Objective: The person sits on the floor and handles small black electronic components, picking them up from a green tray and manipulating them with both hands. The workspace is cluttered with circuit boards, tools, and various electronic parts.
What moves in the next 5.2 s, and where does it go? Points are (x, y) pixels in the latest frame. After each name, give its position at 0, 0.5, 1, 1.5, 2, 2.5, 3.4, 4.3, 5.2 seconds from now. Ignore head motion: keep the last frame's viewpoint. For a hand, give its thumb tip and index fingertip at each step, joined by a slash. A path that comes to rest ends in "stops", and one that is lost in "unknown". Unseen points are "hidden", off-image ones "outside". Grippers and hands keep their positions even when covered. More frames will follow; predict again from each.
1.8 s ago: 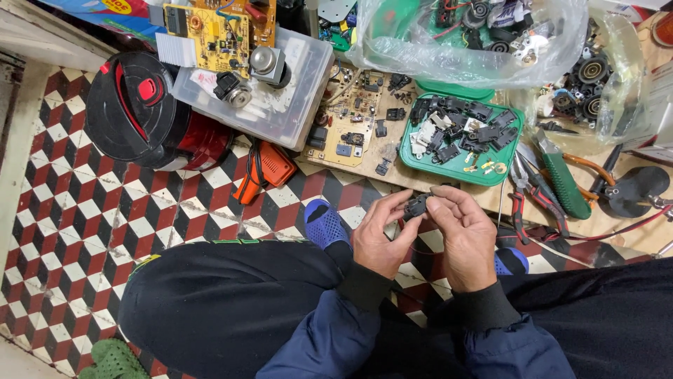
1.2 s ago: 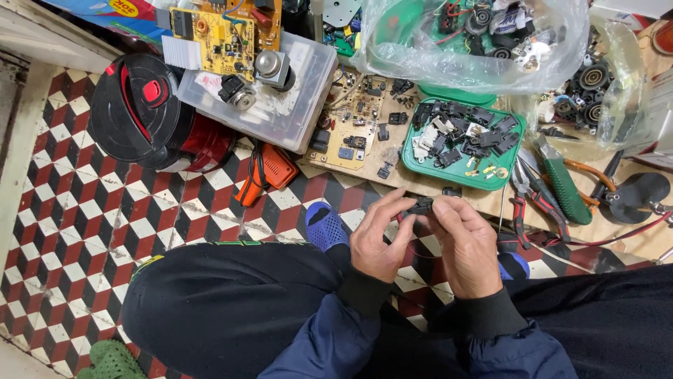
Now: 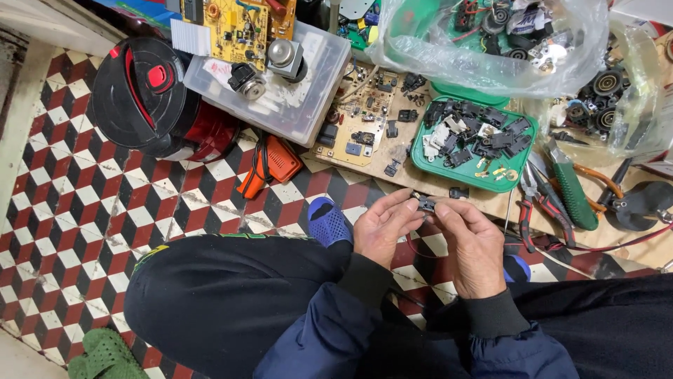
black switch body with metal contacts: (425, 203) (424, 202) (424, 202) (421, 203) (421, 205) (422, 205) (423, 204) (422, 203) (437, 215)
left hand: (416, 205)/(409, 193) (414, 204)/(408, 195) (416, 204)/(409, 194) (413, 203)/(408, 198) (413, 204)/(407, 201) (416, 204)/(405, 195) (415, 203)/(411, 193) (413, 201)/(411, 194) (447, 232)/(433, 204)
right hand: (439, 209)/(438, 203) (439, 207)/(440, 202) (438, 205)/(441, 201) (432, 208)/(435, 203) (430, 210)/(431, 208) (432, 209)/(431, 207) (428, 214)/(435, 203) (426, 216)/(432, 201) (446, 220)/(443, 206)

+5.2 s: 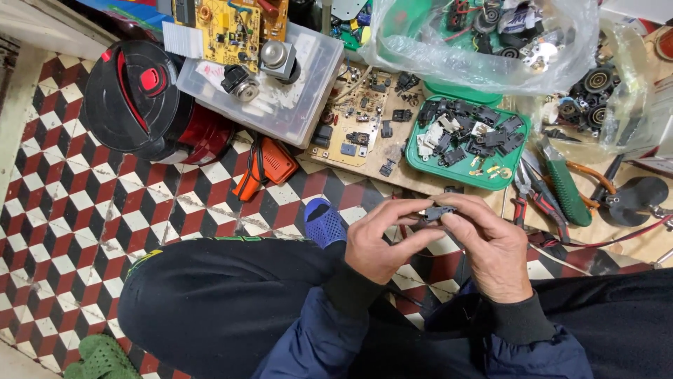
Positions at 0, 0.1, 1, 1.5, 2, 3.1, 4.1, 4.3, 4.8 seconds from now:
left hand: (445, 230)/(431, 203) (440, 225)/(430, 204) (437, 221)/(425, 204) (436, 224)/(423, 207) (437, 223)/(430, 213) (441, 227)/(427, 217) (436, 224)/(424, 216) (437, 223)/(424, 214) (443, 225)/(428, 209)
right hand: (444, 218)/(441, 204) (443, 218)/(440, 203) (447, 213)/(442, 196) (458, 211)/(446, 201) (460, 215)/(440, 199) (452, 213)/(441, 202) (457, 217)/(440, 198) (444, 220)/(437, 199) (447, 217)/(440, 203)

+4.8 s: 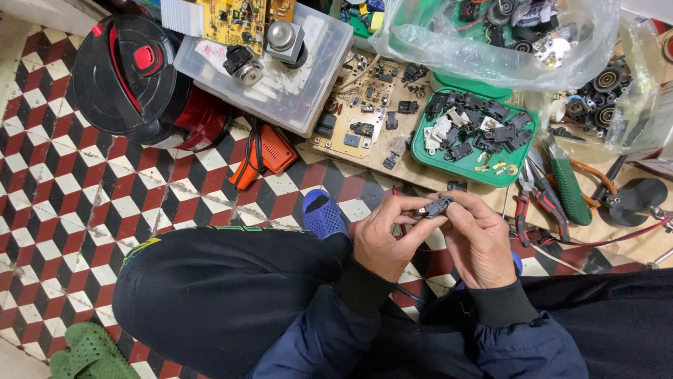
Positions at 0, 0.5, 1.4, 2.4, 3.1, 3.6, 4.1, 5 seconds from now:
small black plastic switch cover: hidden hidden hidden hidden hidden (423, 204) (434, 192) (423, 164)
left hand: (448, 217)/(434, 201) (443, 215)/(434, 196) (445, 214)/(436, 198) (439, 211)/(433, 198) (427, 212)/(423, 194) (432, 220)/(428, 201) (434, 207)/(425, 189) (409, 167)/(404, 160)

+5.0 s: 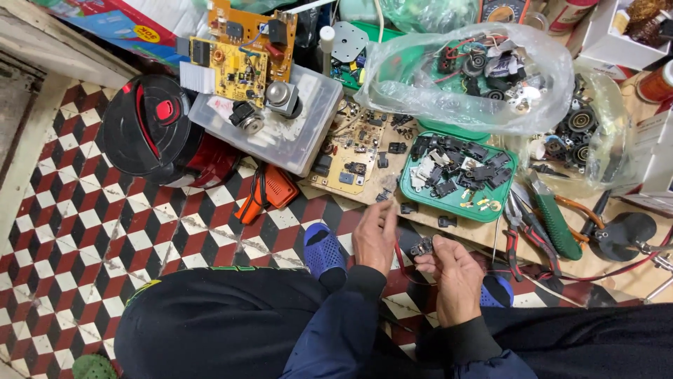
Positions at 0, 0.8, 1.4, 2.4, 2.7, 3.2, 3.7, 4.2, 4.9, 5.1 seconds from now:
small black plastic switch cover: (383, 196) (384, 204) (395, 220) (403, 226) (410, 242) (415, 242) (415, 241) (421, 244) stops
left hand: (394, 213)/(390, 205) (386, 210)/(383, 206) (385, 227)/(389, 218) (396, 227)/(395, 218) (423, 251)/(413, 226) (422, 254)/(416, 231) (417, 252)/(417, 229) (419, 250)/(421, 230) stops

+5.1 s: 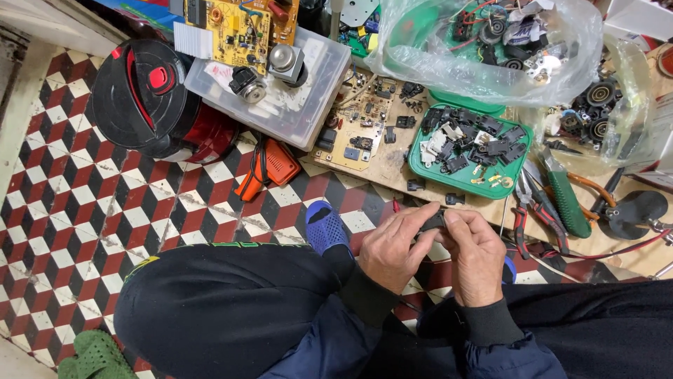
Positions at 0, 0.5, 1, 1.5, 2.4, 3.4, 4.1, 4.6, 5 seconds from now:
left hand: (438, 225)/(439, 201) (434, 229)/(434, 201) (430, 227)/(424, 197) (434, 231)/(428, 211) (431, 229)/(423, 212) (432, 232)/(427, 212) (409, 218)/(415, 222) stops
right hand: (452, 216)/(445, 215) (447, 219)/(441, 216) (443, 222)/(445, 214) (443, 224)/(439, 212) (440, 228)/(436, 206) (456, 222)/(446, 209) (447, 215)/(438, 213) (446, 215)/(442, 205) (442, 219)/(439, 210)

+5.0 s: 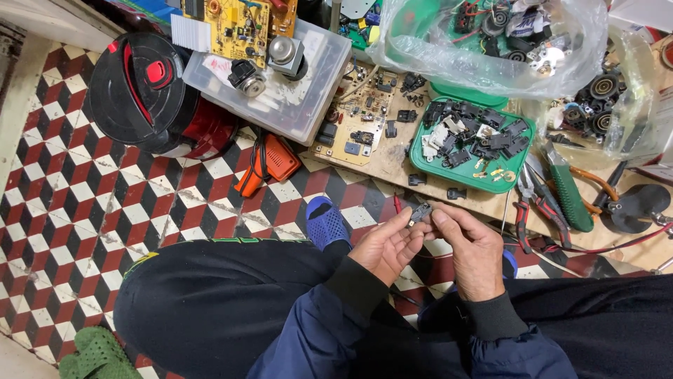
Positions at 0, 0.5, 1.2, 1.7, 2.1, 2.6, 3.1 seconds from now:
black switch body with metal contacts: (421, 214) (420, 214) (419, 215) (423, 220) (425, 220) (432, 222) (432, 218)
small black plastic switch cover: (423, 212) (422, 212) (421, 213) (424, 218) (426, 217) (434, 220) (434, 216)
left hand: (408, 211)/(412, 220) (406, 209)/(410, 219) (406, 211)/(411, 216) (431, 231)/(420, 210) (432, 232)/(420, 212) (440, 239)/(431, 210) (436, 232)/(429, 209)

